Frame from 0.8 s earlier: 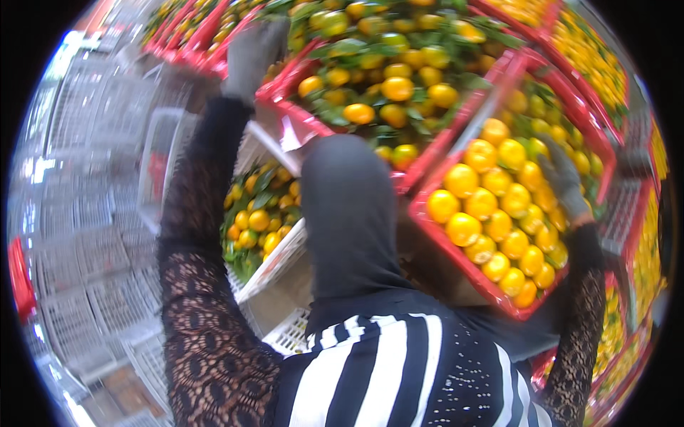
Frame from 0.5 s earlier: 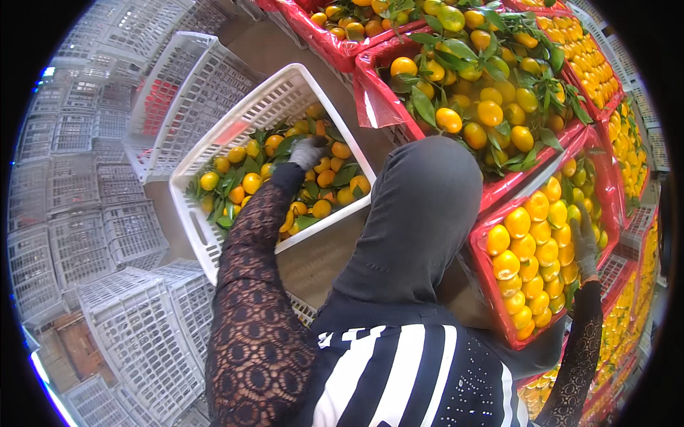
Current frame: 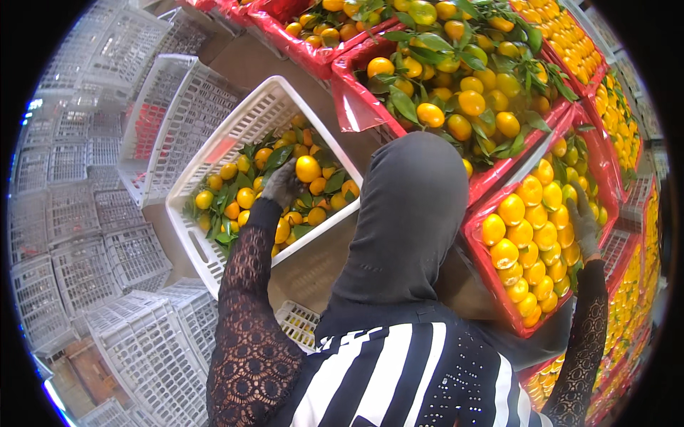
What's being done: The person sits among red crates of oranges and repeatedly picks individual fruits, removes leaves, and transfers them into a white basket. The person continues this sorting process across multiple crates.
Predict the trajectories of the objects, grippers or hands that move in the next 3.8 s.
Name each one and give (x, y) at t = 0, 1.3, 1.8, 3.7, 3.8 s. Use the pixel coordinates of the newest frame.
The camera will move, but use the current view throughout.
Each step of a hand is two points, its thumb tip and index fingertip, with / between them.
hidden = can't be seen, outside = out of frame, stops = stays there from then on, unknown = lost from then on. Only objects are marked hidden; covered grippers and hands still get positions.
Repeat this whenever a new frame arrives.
orange: (307, 169) (561, 178) stops
left hand: (287, 159)/(300, 160) (561, 141)/(555, 131) (322, 177)/(319, 168) (554, 126)/(559, 129) (555, 129)/(560, 132)
right hand: (570, 201)/(574, 183) (553, 183)/(557, 164) (563, 187)/(565, 167) (548, 179)/(555, 161) (550, 177)/(555, 161)

